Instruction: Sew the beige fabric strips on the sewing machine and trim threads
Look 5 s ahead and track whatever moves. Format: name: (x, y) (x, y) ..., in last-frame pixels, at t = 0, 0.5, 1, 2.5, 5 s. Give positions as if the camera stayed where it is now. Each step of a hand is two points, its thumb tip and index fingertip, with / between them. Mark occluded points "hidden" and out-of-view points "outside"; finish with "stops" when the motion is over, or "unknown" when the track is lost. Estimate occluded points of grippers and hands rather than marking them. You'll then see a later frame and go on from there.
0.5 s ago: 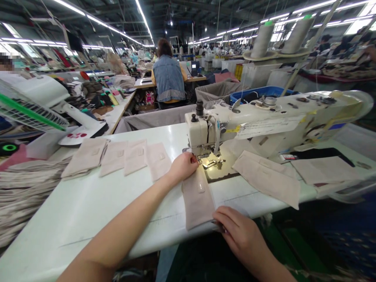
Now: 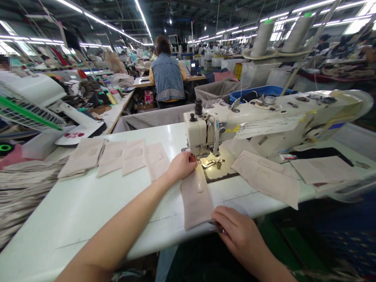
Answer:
beige fabric strip: (196, 197) (197, 195) (194, 186) (186, 158) (162, 159)
beige fabric strip: (267, 178) (267, 178) (267, 178) (267, 178) (235, 207)
thread snips: (219, 226) (217, 225) (218, 224) (204, 183) (275, 211)
left hand: (194, 163)/(192, 167) (191, 161)/(191, 162) (203, 222)/(210, 214) (199, 184)/(201, 180) (214, 184)/(213, 181)
right hand: (227, 227)/(212, 224) (227, 227)/(210, 218) (227, 226)/(208, 213) (209, 184)/(200, 178) (249, 205)/(246, 202)

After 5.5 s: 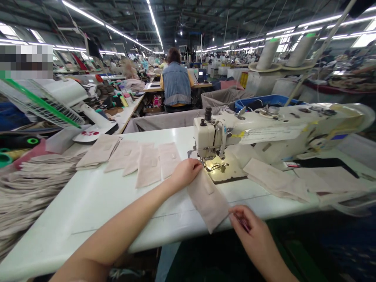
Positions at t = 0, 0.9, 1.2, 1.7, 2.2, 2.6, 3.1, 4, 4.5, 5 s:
beige fabric strip: (207, 199) (202, 196) (201, 196) (201, 194) (199, 182) (200, 184) (198, 176) (195, 166) (193, 159) (191, 154)
thread snips: (243, 222) (226, 234) (225, 235) (225, 233) (225, 233) (222, 227) (219, 216) (214, 196) (211, 187) (212, 189)
left hand: (202, 167)/(202, 171) (198, 165)/(197, 168) (199, 165)/(197, 168) (198, 163)/(196, 166) (207, 203)/(210, 204) (206, 221)/(214, 213) (207, 211)/(211, 207) (206, 194)/(210, 190) (203, 186)/(208, 183) (200, 178)/(206, 176)
right hand: (232, 214)/(229, 214) (231, 228)/(216, 216) (231, 228)/(216, 216) (229, 226)/(215, 215) (230, 226)/(216, 214) (229, 224)/(213, 212) (225, 216)/(210, 204) (219, 196)/(207, 189) (216, 188)/(205, 180) (218, 189)/(207, 181)

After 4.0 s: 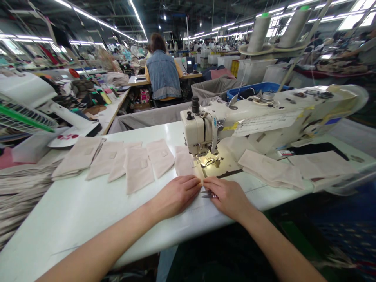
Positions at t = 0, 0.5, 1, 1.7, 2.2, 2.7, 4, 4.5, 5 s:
beige fabric strip: (187, 164) (185, 158) (182, 152) (179, 146) (178, 144) (170, 160) (158, 169) stops
beige fabric strip: (271, 169) (271, 169) (271, 169) (271, 169) (257, 165) hidden (202, 201) (197, 196) (195, 197)
thread snips: (209, 194) (205, 185) (207, 187) (216, 191) (273, 166) hidden (236, 218) (226, 226) (224, 228)
left hand: (200, 194)/(204, 188) (197, 185)/(202, 181) (194, 176)/(200, 174) (192, 168)/(198, 164) (190, 161)/(196, 162) (174, 174)/(169, 159) (197, 165)/(198, 168) (192, 162)/(192, 162) (193, 163)/(192, 163)
right hand: (214, 193)/(202, 187) (211, 185)/(199, 178) (213, 186)/(201, 178) (223, 192)/(209, 184) (270, 167)/(262, 161) unknown

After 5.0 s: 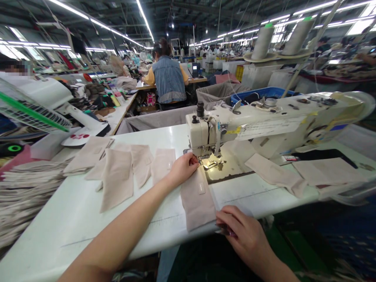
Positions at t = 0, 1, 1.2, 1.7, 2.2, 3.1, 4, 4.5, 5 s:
beige fabric strip: (197, 198) (197, 195) (198, 195) (196, 186) (194, 176) (188, 161) (184, 150) (184, 148) (181, 147)
beige fabric strip: (276, 174) (276, 174) (276, 174) (276, 174) (276, 174) (276, 174) (276, 174) (265, 164) (262, 166)
thread snips: (226, 230) (221, 229) (221, 230) (220, 226) (215, 211) (208, 188) (208, 181) (260, 173) (271, 178)
left hand: (196, 164)/(195, 165) (195, 162)/(194, 163) (193, 161)/(194, 161) (203, 225)/(212, 216) (203, 211)/(210, 204) (201, 189)/(207, 184) (198, 173)/(202, 170) (197, 170)/(202, 165) (195, 169)/(200, 163)
right hand: (230, 224)/(215, 217) (229, 226)/(213, 217) (228, 226)/(213, 216) (229, 228)/(212, 216) (223, 212)/(209, 204) (212, 189)/(204, 182) (213, 182)/(206, 176) (252, 173)/(251, 167) (267, 178)/(264, 174)

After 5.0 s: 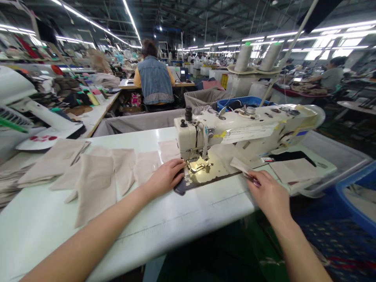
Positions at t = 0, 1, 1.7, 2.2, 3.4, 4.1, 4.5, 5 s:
beige fabric strip: (169, 151) (156, 159) (156, 159) (156, 159) (148, 164) (155, 165) stops
beige fabric strip: (246, 168) (199, 201) (187, 206) (187, 202) (185, 199) (184, 187) (182, 178) (180, 170)
thread snips: (253, 179) (235, 194) (218, 228) (212, 230) (208, 232) (207, 225) (204, 212) (199, 198)
left hand: (184, 173)/(188, 167) (186, 177)/(183, 179) (184, 170)/(183, 175) (183, 169)/(183, 173) (166, 169)/(165, 175) (192, 224)/(198, 215) (192, 215)/(196, 205) (190, 202)/(195, 195)
right hand: (250, 179)/(247, 176) (225, 194)/(224, 192) (210, 225)/(206, 227) (218, 228)/(204, 226) (218, 231)/(202, 222) (216, 226)/(198, 214) (210, 213)/(195, 204) (205, 199)/(192, 193)

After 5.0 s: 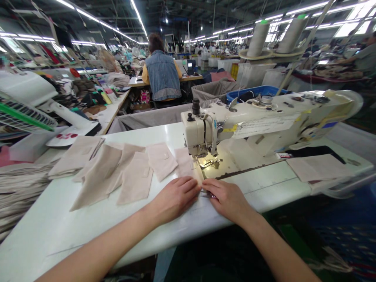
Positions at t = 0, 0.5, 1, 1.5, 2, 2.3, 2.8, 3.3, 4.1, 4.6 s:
beige fabric strip: (187, 165) (183, 158) (182, 153) (180, 147) (177, 147) (178, 150) (183, 152) (163, 155) (156, 161) (153, 180)
thread snips: (207, 193) (203, 183) (201, 176) (201, 178) (207, 184) (209, 186) (210, 187) stops
left hand: (198, 197)/(203, 190) (196, 188)/(201, 181) (193, 177)/(197, 172) (193, 171)/(197, 166) (191, 170)/(195, 164) (186, 164)/(184, 161) (174, 148)/(172, 144) (153, 141)/(148, 139) (147, 155)/(137, 146) (144, 178)/(141, 175)
right hand: (213, 195)/(200, 188) (208, 184)/(199, 178) (205, 178)/(198, 172) (207, 180)/(200, 175) (212, 186)/(203, 179) (212, 186)/(204, 180) (212, 188)/(204, 182) stops

